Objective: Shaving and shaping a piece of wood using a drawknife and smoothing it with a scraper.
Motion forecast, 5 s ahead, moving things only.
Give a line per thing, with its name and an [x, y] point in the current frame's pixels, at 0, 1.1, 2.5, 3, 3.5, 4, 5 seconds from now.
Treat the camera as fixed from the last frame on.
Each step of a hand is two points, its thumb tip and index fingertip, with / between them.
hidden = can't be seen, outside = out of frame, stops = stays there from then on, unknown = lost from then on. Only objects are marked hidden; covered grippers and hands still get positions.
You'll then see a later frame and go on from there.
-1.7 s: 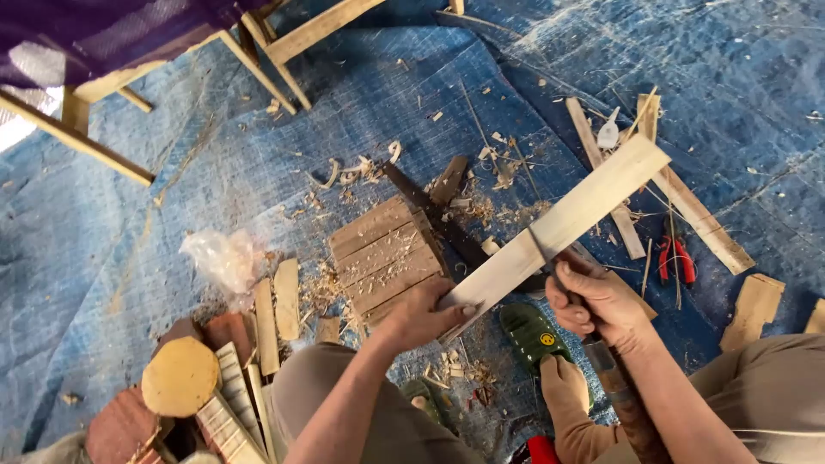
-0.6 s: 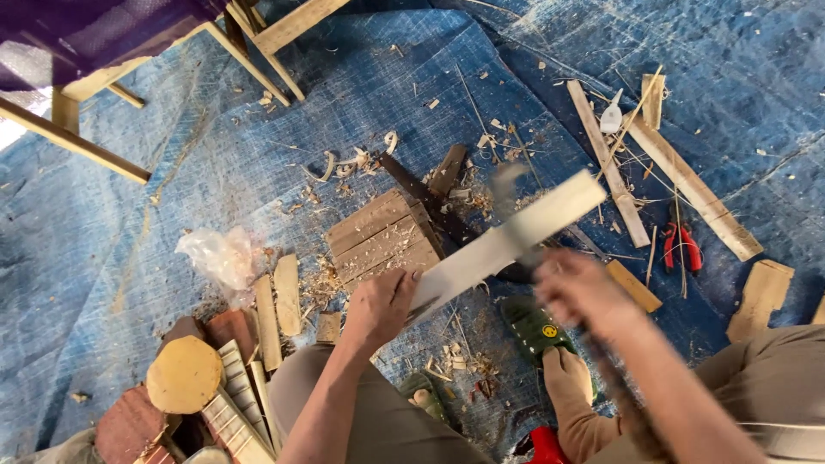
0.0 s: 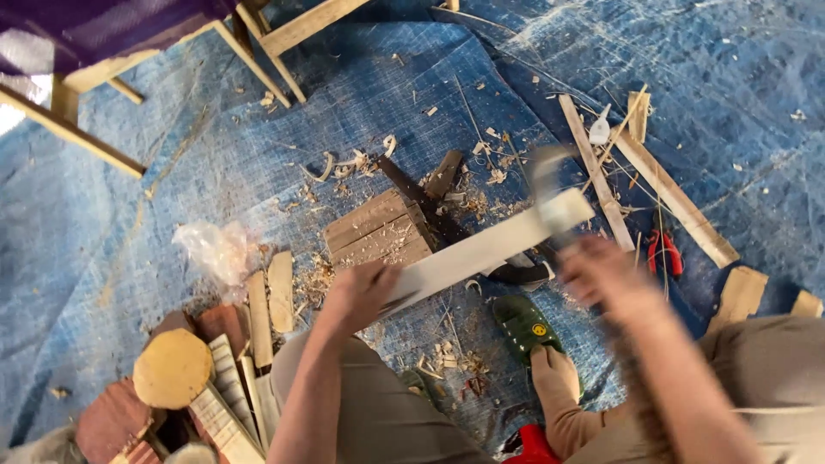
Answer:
pale wooden plank: [480, 253] [332, 161] [351, 234] [345, 260] [340, 242] [385, 237] [400, 224]
long-handled hooked knife: [603, 290] outside [527, 341] [527, 306] [538, 310] [507, 297] [489, 305]
left hand: [399, 275]/[391, 289] [317, 227]/[330, 230] [306, 284]/[299, 274] [294, 309]/[291, 303] [304, 272]/[298, 273] [359, 234]/[371, 234] [390, 251]/[365, 217]
right hand: [566, 257]/[564, 244] outside [508, 331]/[507, 319] [501, 291]/[494, 281] [525, 320]/[521, 303] [494, 308]/[489, 291] [476, 322]/[479, 312]

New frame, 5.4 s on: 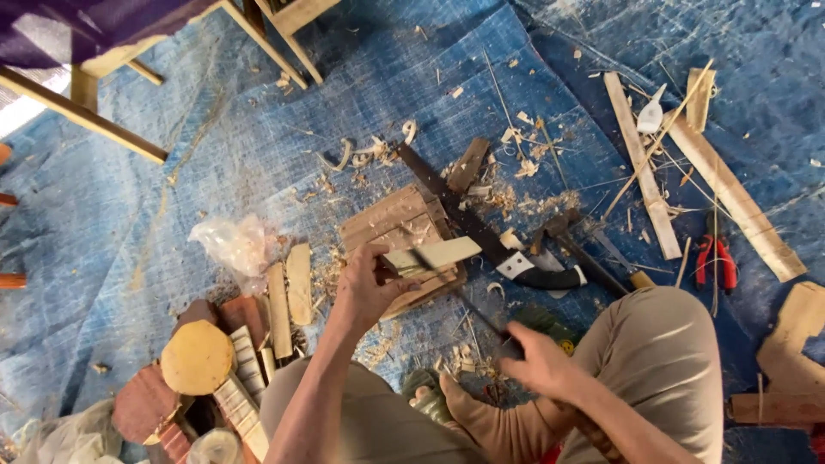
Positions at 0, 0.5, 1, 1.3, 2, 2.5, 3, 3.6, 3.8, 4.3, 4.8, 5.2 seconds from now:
pale wooden plank: [432, 255] [429, 250] [424, 252] [417, 245] [418, 243] [398, 253] [401, 255] [413, 271] [423, 301] [380, 311] [386, 292] [383, 293]
long-handled hooked knife: [518, 348] [560, 328] [534, 325] [536, 316] [543, 351] [527, 327] [527, 327] [529, 329] [523, 329] [600, 251] [618, 261] [618, 261]
black-handled hand saw: [480, 232] [480, 232] [480, 232] [480, 232] [480, 232] [470, 235] [541, 201] stops
small dark wood block: [468, 165] [468, 165] [468, 165] [468, 165] [468, 165] [468, 165] [468, 165] [468, 165] [468, 165] [468, 165] [461, 149] [472, 158]
left hand: [417, 281]/[390, 251] [422, 268]/[391, 235] [430, 272]/[398, 235] [424, 262]/[391, 227] [419, 265]/[394, 226] [407, 273]/[377, 235] [409, 274]/[381, 236] [413, 289]/[397, 257] [412, 310]/[407, 275] [380, 332]/[377, 281] [378, 312]/[366, 281] [376, 323]/[364, 285]
right hand: [501, 360]/[503, 350] [533, 335]/[538, 325] [512, 323]/[525, 307] [516, 319]/[532, 301] [519, 309]/[527, 300] [536, 295]/[537, 280] [595, 276]/[598, 266] [499, 297]/[502, 292] [495, 319]/[502, 300] [552, 251]/[566, 222] [451, 174]/[473, 160] [476, 192]/[486, 169]

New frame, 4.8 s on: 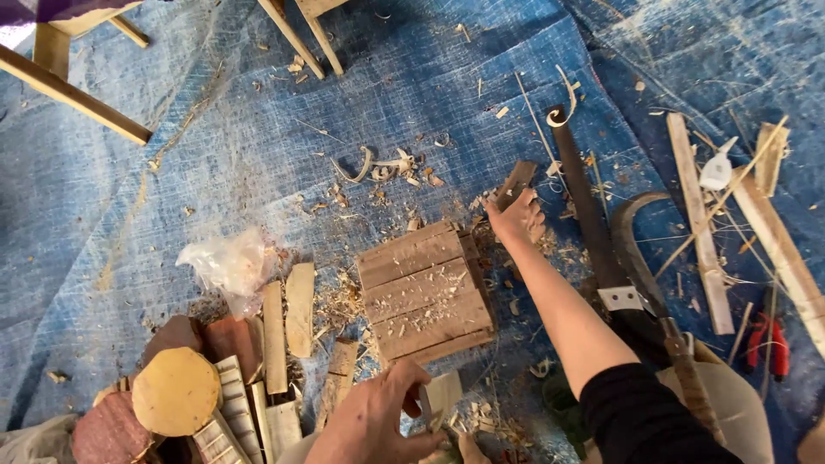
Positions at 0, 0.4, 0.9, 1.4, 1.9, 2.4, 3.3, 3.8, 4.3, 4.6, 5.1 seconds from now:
pale wooden plank: [442, 392] [438, 393] [449, 414] [468, 418] [478, 404] [519, 353] [506, 365] stops
long-handled hooked knife: [668, 325] [668, 325] [668, 325] [668, 325] [668, 325] [673, 328] [557, 436] [555, 442] [556, 452] [571, 463] [569, 458]
small dark wood block: [516, 187] [529, 200] [532, 340] [523, 321] [530, 309] stops
left hand: [432, 420]/[416, 373] [429, 436]/[415, 380] [446, 445]/[434, 388] [465, 443]/[446, 380] [471, 436]/[449, 372] [502, 388]/[478, 327] [482, 396]/[447, 343] [473, 394]/[435, 361] [469, 387]/[434, 357] [471, 394]/[437, 355] [468, 394]/[436, 363]
right hand: [499, 213]/[524, 197] [529, 240]/[540, 211] [547, 369]/[552, 339] [546, 339]/[539, 309] [553, 320]/[546, 292] [667, 340]/[681, 311] outside/[557, 439] outside/[558, 463] outside outside outside

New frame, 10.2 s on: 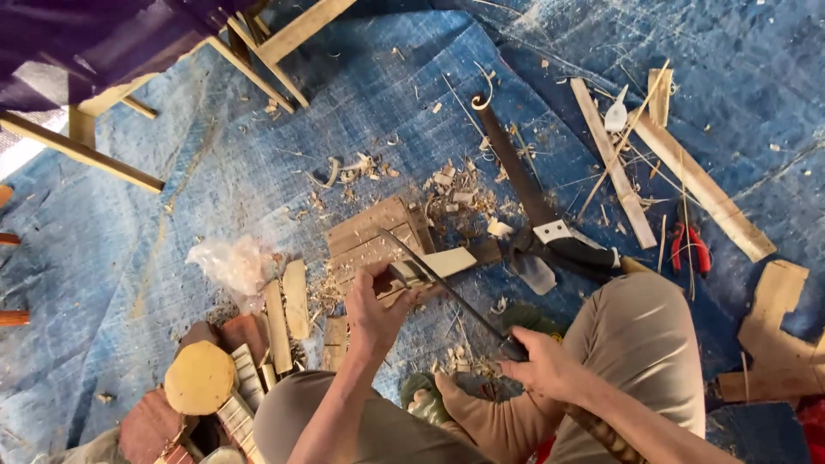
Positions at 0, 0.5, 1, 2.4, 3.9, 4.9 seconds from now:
pale wooden plank: [432, 266] [430, 259] [435, 263] [417, 264] [412, 321] [421, 317]
long-handled hooked knife: [516, 348] [515, 342] [517, 345] [538, 320] stops
flat metal scraper: [535, 273] [535, 273] [535, 273] [535, 273] [454, 309] [428, 320]
left hand: [417, 288]/[386, 262] [418, 288]/[384, 263] [417, 288]/[387, 260] [406, 277]/[389, 236] [331, 254]/[340, 246] [424, 354]/[419, 337]
right hand: [502, 368]/[507, 356] [502, 366]/[505, 357] [500, 363]/[505, 354] [514, 319]/[517, 301] [456, 325]/[456, 305] [453, 331]/[428, 328]

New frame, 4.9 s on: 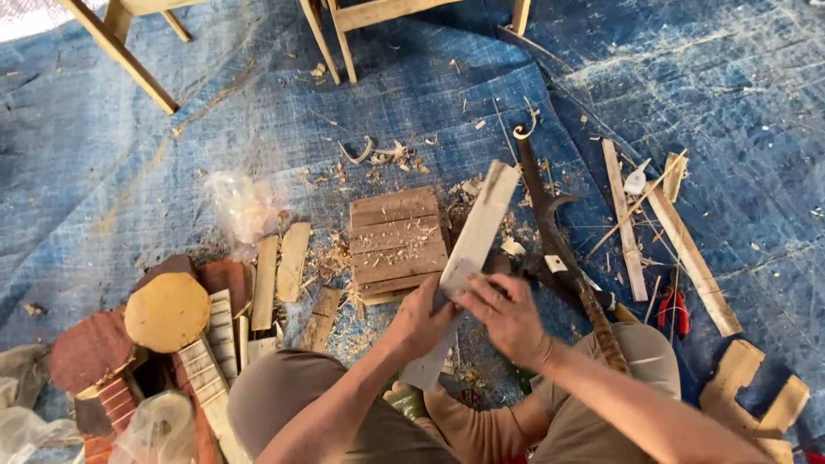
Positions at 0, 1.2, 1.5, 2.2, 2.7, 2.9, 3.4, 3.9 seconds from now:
pale wooden plank: [462, 273] [456, 284] [452, 280] [438, 238] [437, 234] [432, 238] [435, 238] [428, 242]
flat metal scraper: [462, 281] [481, 236] [462, 263] [432, 248] [465, 183] [436, 240] [459, 189] [433, 223]
left hand: [461, 305]/[451, 294] [456, 319]/[442, 293] [453, 316]/[437, 294] [441, 274]/[424, 249] [429, 250]/[429, 242] [423, 248]/[428, 242] [422, 235]/[428, 240] [416, 233]/[426, 243]
right hand: [483, 295]/[464, 286] [490, 249]/[472, 239] [482, 270]/[453, 259] [459, 239]/[437, 238] [478, 206]/[461, 202] [453, 244]/[434, 242] [464, 210]/[449, 213] [447, 228]/[430, 233]

